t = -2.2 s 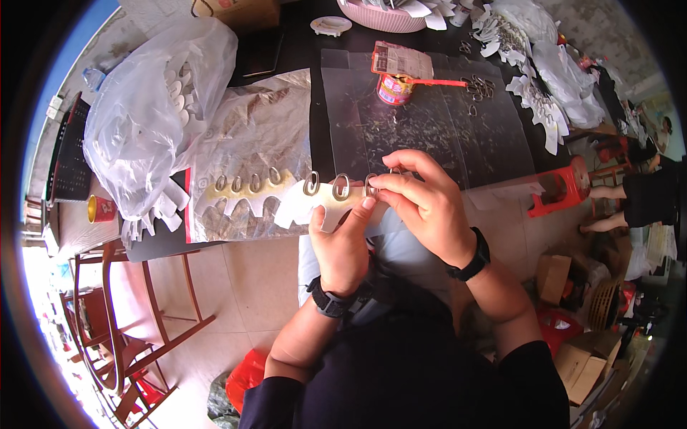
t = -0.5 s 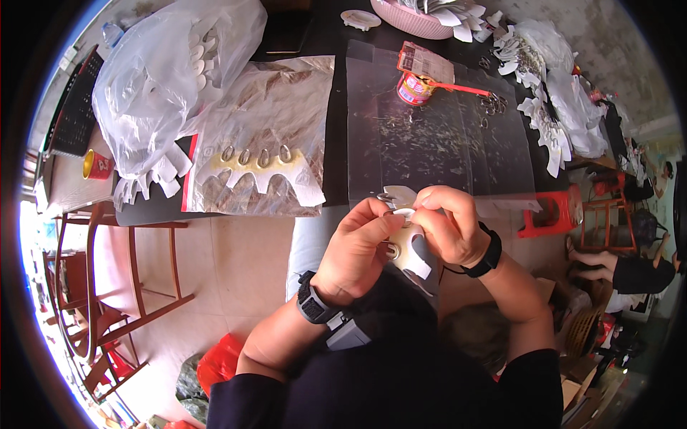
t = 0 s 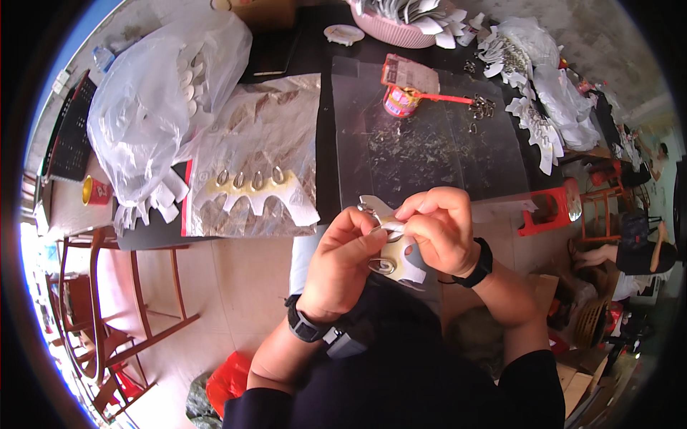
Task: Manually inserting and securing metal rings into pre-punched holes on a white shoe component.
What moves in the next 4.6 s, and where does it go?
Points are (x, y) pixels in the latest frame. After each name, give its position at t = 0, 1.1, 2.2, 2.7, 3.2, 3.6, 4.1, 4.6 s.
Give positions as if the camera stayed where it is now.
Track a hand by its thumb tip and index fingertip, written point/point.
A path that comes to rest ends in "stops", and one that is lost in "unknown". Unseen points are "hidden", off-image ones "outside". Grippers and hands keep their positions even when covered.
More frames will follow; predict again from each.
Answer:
white shoe component with metal rings: (395, 240) (340, 211) (390, 212) (397, 209) (397, 209) (396, 213) (387, 194) (394, 207)
left hand: (380, 236)/(369, 232) (347, 222)/(333, 219) (389, 223)/(380, 220) (389, 221)/(379, 217) (391, 218)/(382, 216) (390, 221)/(383, 216) (383, 199)/(372, 196) (383, 200)/(379, 200)
right hand: (403, 226)/(403, 224) (352, 224)/(355, 216) (408, 219)/(409, 212) (403, 207)/(408, 203) (404, 208)/(409, 204) (405, 211)/(401, 196) (397, 195)/(403, 191) (406, 187)/(407, 186)

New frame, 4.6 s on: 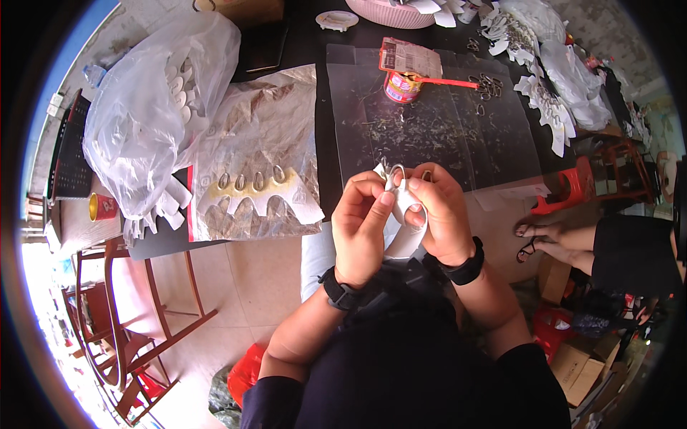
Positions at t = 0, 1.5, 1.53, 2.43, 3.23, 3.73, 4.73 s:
white shoe component with metal rings: (401, 202) (406, 209) (406, 209) (416, 224) (418, 231) (411, 247) (397, 229)
left hand: (389, 195)/(385, 195) (392, 198)/(391, 196) (392, 198)/(391, 197) (400, 216)/(398, 211) (408, 227)/(403, 219) (393, 238)/(389, 223) (385, 220)/(368, 200)
right hand: (413, 179)/(414, 179) (417, 201)/(422, 196) (417, 202)/(422, 197) (435, 223)/(436, 216) (437, 226)/(438, 219) (428, 230)/(429, 226) (413, 213)/(419, 181)

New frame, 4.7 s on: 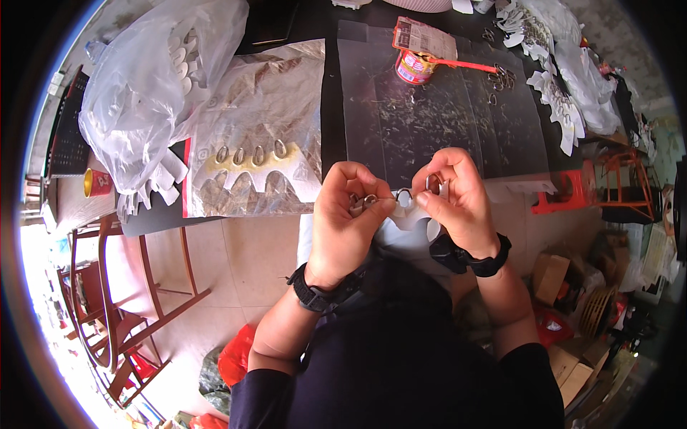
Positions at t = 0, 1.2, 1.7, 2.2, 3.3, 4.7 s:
white shoe component with metal rings: (403, 212) (406, 211) (417, 210) (419, 200) (399, 177) (408, 152)
left hand: (391, 202)/(374, 180) (394, 200)/(377, 183) (404, 210)/(393, 186) (410, 217)/(401, 192) (396, 192)/(390, 189) (399, 153)/(401, 148)
right hand: (421, 197)/(429, 164) (421, 192)/(416, 165) (430, 189)/(428, 162) (439, 178)/(439, 156) (412, 186)/(406, 148) (417, 152)/(408, 128)

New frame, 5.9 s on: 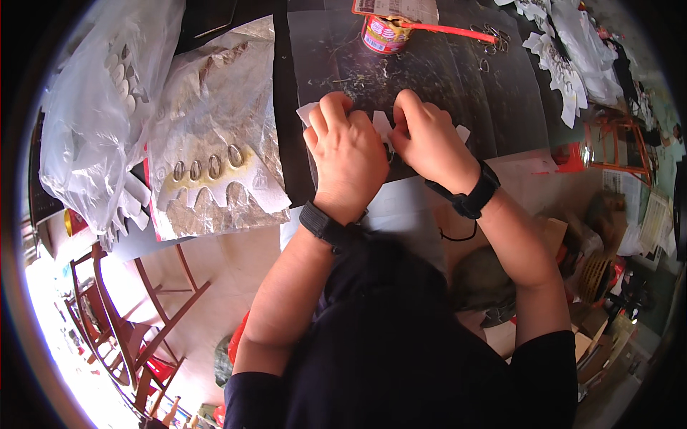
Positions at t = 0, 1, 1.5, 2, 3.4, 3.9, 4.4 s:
right hand: (398, 131)/(401, 118) (393, 137)/(388, 127) (394, 137)/(388, 132) (395, 137)/(388, 130) (397, 133)/(390, 130) (396, 135)/(392, 129) (393, 127)/(393, 110)

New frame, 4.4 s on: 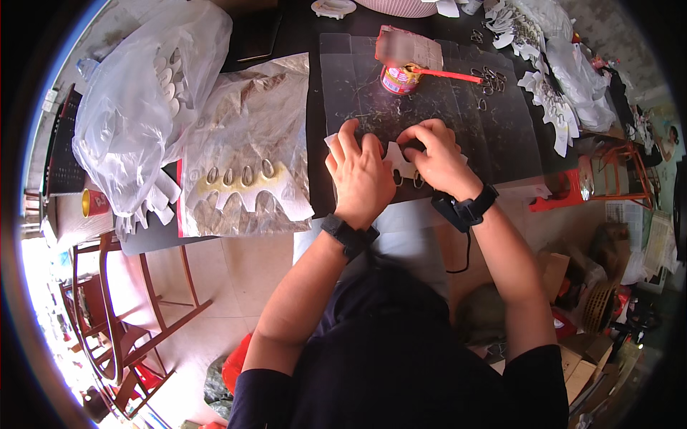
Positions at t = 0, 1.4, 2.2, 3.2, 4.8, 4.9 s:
white shoe component with metal rings: (398, 162) (366, 180) (361, 192) (349, 193) (347, 199) (347, 199)
left hand: (384, 163)/(377, 150) (371, 188)/(372, 175) (374, 193)/(364, 181) (361, 196)/(360, 185) (353, 199)/(348, 195) (353, 199)/(349, 194)
right hand: (403, 158)/(403, 144) (389, 186)/(393, 181) (395, 190)/(402, 183) (385, 201)/(395, 199) (382, 213)/(373, 210) (380, 214)/(373, 209)

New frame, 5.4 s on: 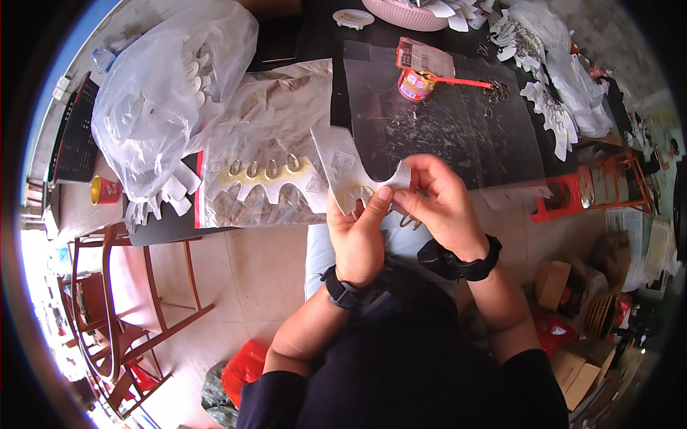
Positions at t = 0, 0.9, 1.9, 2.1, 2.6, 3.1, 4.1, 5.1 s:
white shoe component with metal rings: (376, 188) (394, 190) (392, 192) (395, 188) (398, 187) (393, 183) (400, 192) (388, 184)
left hand: (383, 192)/(366, 173) (398, 201)/(380, 172) (390, 204)/(379, 180) (391, 201)/(381, 179) (383, 193)/(383, 179) (390, 198)/(393, 196) (378, 191)/(387, 188) (395, 189)/(395, 182)
right hand: (396, 194)/(402, 188) (411, 186)/(396, 183) (411, 185)/(403, 195) (406, 186)/(400, 175) (407, 188)/(402, 170) (397, 185)/(392, 168) (427, 200)/(417, 167) (407, 192)/(401, 161)

